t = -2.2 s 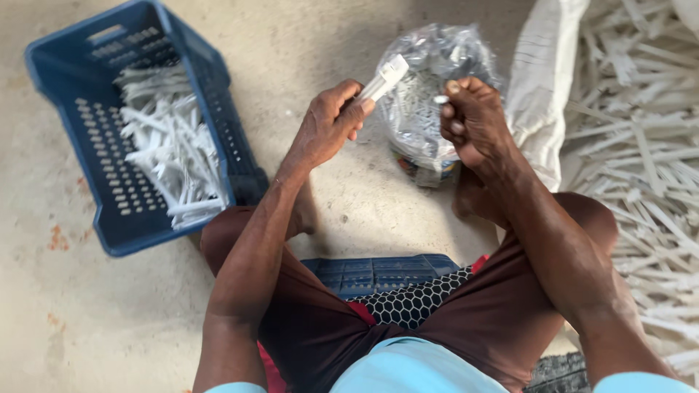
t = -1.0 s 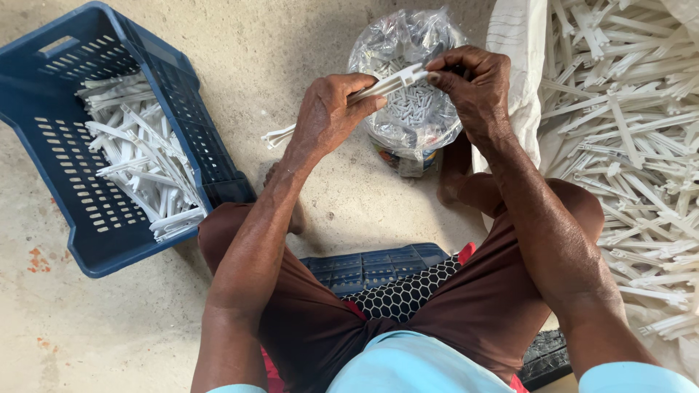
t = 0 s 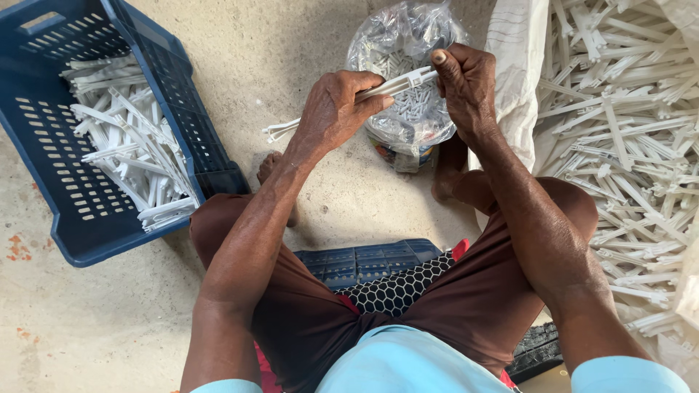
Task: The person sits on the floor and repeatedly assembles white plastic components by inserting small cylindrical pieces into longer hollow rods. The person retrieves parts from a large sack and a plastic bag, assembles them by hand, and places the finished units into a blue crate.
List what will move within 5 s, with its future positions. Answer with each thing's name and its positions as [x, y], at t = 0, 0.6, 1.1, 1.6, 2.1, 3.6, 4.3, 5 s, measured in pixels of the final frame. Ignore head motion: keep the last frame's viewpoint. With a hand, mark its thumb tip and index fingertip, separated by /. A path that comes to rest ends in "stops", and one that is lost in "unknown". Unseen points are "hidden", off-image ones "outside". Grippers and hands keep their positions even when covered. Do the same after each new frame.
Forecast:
long white plastic rod: [351, 103] [350, 102] [345, 104] [343, 106] [340, 103] [334, 100] stops
left hand: [391, 104]/[383, 101] [388, 103]/[383, 98] [389, 106]/[381, 102] [385, 106]/[375, 104] [382, 104]/[376, 103] [378, 103]/[371, 88] [379, 105]/[370, 96] [375, 103]/[367, 94]
right hand: [438, 55]/[437, 81] [454, 51]/[446, 82] [433, 63]/[431, 86] [430, 63]/[432, 87] [424, 69]/[429, 79] [421, 70]/[427, 91] stops

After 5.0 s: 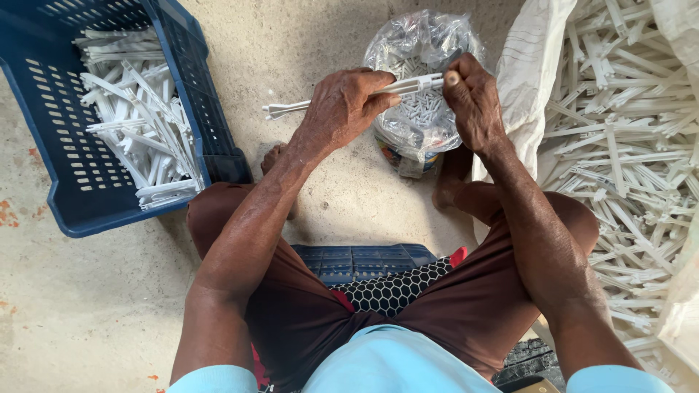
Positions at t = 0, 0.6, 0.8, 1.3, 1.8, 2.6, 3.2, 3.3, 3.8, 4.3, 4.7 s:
long white plastic rod: [354, 96] [351, 97] [351, 97] [349, 97] [349, 95] [349, 94] [346, 95] [346, 96] [127, 48] hidden hidden
left hand: [398, 103]/[390, 93] [397, 105]/[386, 99] [397, 104]/[388, 97] [396, 104]/[386, 100] [395, 100]/[386, 94] [396, 101]/[388, 86] [396, 101]/[389, 84] [397, 101]/[388, 85] [164, 46]/[156, 47] [285, 62]/[279, 26] [300, 57]/[290, 27]
right hand: [448, 76]/[449, 95] [448, 75]/[453, 91] [443, 72]/[450, 98] [441, 73]/[445, 85] [439, 79]/[445, 92] [450, 68]/[448, 85] [446, 65]/[446, 98] [445, 66]/[444, 97] [471, 91]/[472, 107] [690, 161]/[673, 167] [547, 198]/[551, 194]

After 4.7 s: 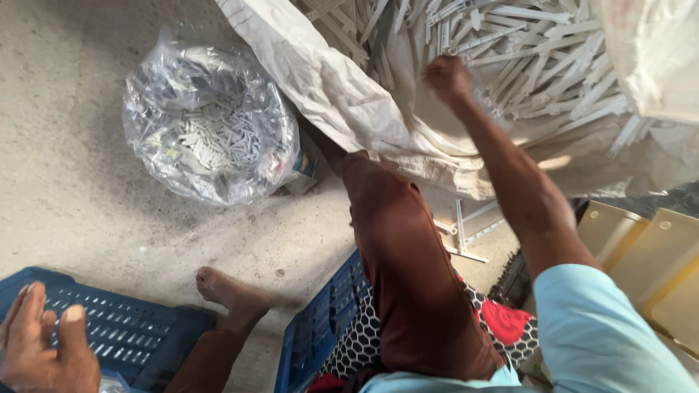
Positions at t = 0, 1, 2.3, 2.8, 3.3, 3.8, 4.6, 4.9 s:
long white plastic rod: hidden [459, 40] [187, 321] [189, 332] [196, 325] [200, 320] stops
small white plastic pin: hidden hidden hidden [212, 271] [221, 261] [229, 258] hidden hidden
left hand: [77, 305]/[39, 299] [101, 311]/[72, 285] [184, 319]/[197, 313] [191, 321]/[205, 311] [201, 311]/[207, 309] [208, 307]/[209, 303] stops
right hand: [424, 71]/[425, 64] [504, 108]/[490, 97] [209, 242]/[197, 243] [224, 266]/[211, 267] [229, 258]/[221, 255] [227, 261]/[231, 245] [218, 264]/[251, 244] [217, 244]/[246, 228]

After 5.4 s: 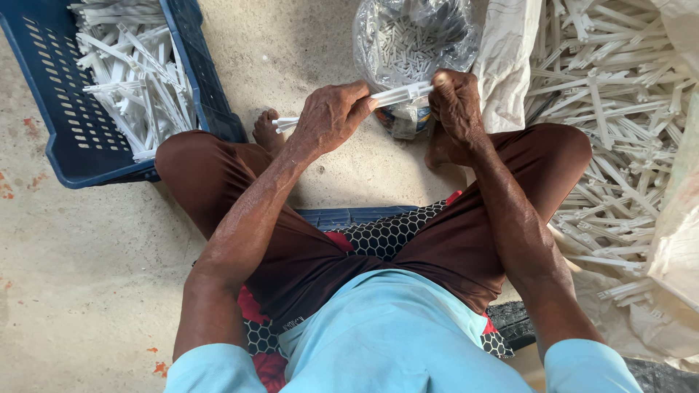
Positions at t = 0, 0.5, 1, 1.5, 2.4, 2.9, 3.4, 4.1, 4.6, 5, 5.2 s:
right hand: [440, 73]/[437, 100] [429, 80]/[430, 100] [433, 78]/[437, 102] [432, 79]/[434, 99] [430, 77]/[432, 99] [429, 82]/[432, 106] [429, 82]/[439, 96] [430, 87]/[434, 96] [429, 83]/[435, 111] [432, 76]/[426, 105] [436, 74]/[433, 108]

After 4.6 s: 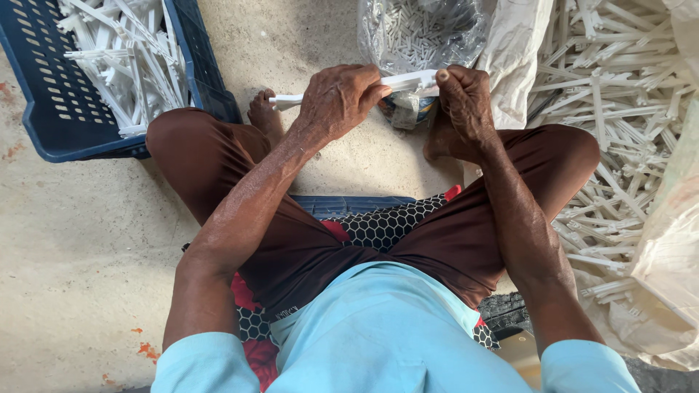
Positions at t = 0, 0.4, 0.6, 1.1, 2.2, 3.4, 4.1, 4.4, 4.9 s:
long white plastic rod: [354, 90] [356, 89] [357, 87] [354, 88] outside hidden hidden hidden hidden
long white plastic rod: hidden hidden hidden hidden hidden hidden [562, 156] [603, 168] [411, 52]
long white plastic rod: hidden hidden hidden hidden hidden hidden [562, 146] [601, 152] [400, 25]
left hand: [389, 88]/[371, 93] [390, 88]/[374, 88] [390, 89]/[373, 88] [389, 88]/[372, 83] outside [228, 44]/[213, 19] [314, 46]/[300, 15] [376, 55]/[369, 23] [409, 42]/[414, 38]
right hand: [441, 69]/[444, 100] [446, 63]/[436, 93] [450, 60]/[443, 96] [441, 60]/[441, 94] [474, 90]/[466, 88] [527, 109]/[551, 119] [537, 165]/[556, 146] [575, 172]/[590, 159] [394, 81]/[382, 77]

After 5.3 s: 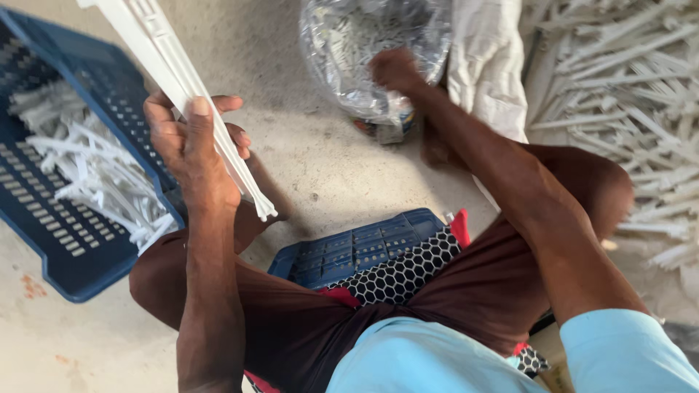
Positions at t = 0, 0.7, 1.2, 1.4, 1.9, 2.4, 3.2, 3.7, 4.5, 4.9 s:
long white plastic rod: [205, 107] [194, 90] [226, 108] [249, 115] [278, 105] [308, 115] [320, 118] stops
long white plastic rod: [180, 93] [141, 75] [198, 89] [225, 93] [266, 92] [295, 99] [311, 104] stops
small white plastic pin: hidden hidden [404, 45] [415, 42] [430, 49] [419, 51] [400, 75] hidden hidden hidden
left hand: [200, 102]/[187, 92] [208, 103]/[188, 89] [234, 105]/[222, 104] [253, 109]/[246, 104] [287, 96]/[287, 85] [319, 105]/[317, 97] [335, 109]/[330, 107] stops
right hand: [363, 68]/[358, 61] [381, 60]/[370, 52] [397, 25]/[394, 25] [421, 18]/[407, 25] [438, 29]/[430, 26] [435, 41]/[437, 41] [406, 71]/[409, 64] [402, 57]/[410, 85] [411, 60]/[413, 75] [397, 71]/[401, 90]

